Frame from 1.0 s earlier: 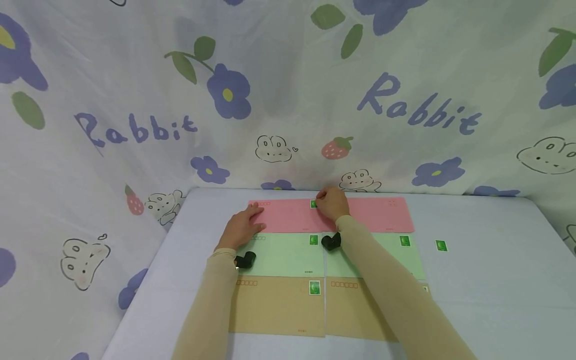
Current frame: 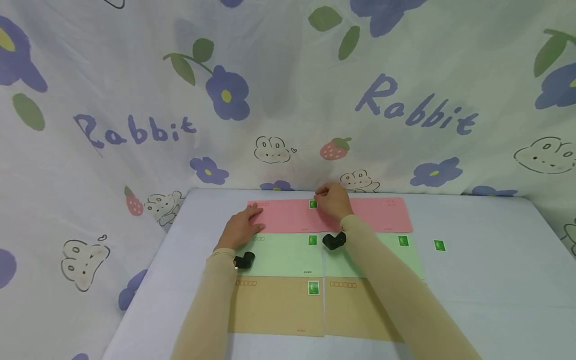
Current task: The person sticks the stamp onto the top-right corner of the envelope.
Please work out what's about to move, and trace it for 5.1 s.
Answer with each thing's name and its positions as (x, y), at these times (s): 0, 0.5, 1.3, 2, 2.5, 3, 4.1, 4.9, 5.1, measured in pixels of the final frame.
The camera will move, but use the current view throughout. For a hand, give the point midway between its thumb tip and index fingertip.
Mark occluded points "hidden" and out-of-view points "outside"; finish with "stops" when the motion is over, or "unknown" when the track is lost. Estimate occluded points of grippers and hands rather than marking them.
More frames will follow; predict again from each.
left hand: (252, 218) (252, 218) (252, 216) (263, 207) (282, 205) (300, 205) (325, 210) (335, 214) (336, 215)
right hand: (306, 197) (309, 194) (322, 196) (350, 199) (375, 202) (397, 208) (428, 222) (433, 238) (435, 242)

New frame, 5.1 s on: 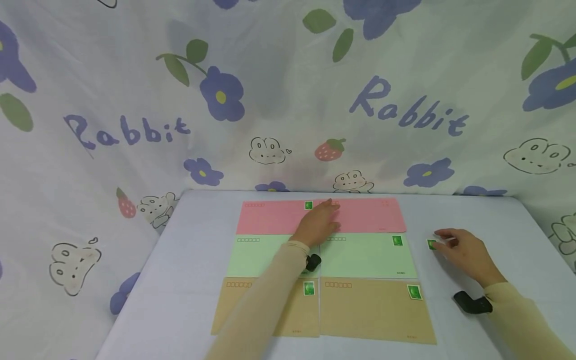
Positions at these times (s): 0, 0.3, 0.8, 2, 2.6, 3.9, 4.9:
green postage stamp: (432, 244) (432, 244) (432, 244) (432, 243) (432, 243) (420, 224) (403, 212)
right hand: (428, 242) (428, 244) (427, 246) (428, 245) (431, 241) (418, 220) (402, 208)

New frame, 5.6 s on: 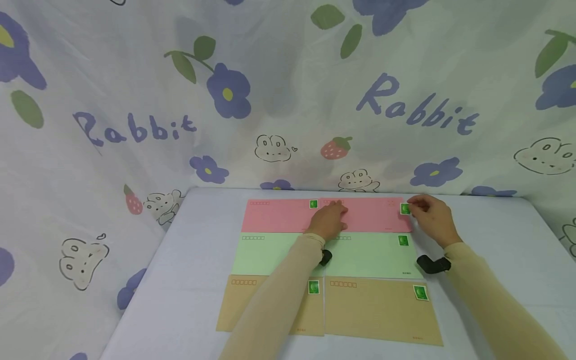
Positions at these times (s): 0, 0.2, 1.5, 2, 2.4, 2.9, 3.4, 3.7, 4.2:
green postage stamp: (405, 209) (403, 208) (394, 203) (391, 202) (391, 201) (392, 203) (391, 202) (391, 203) hidden
right hand: (403, 204) (402, 203) (391, 199) stops

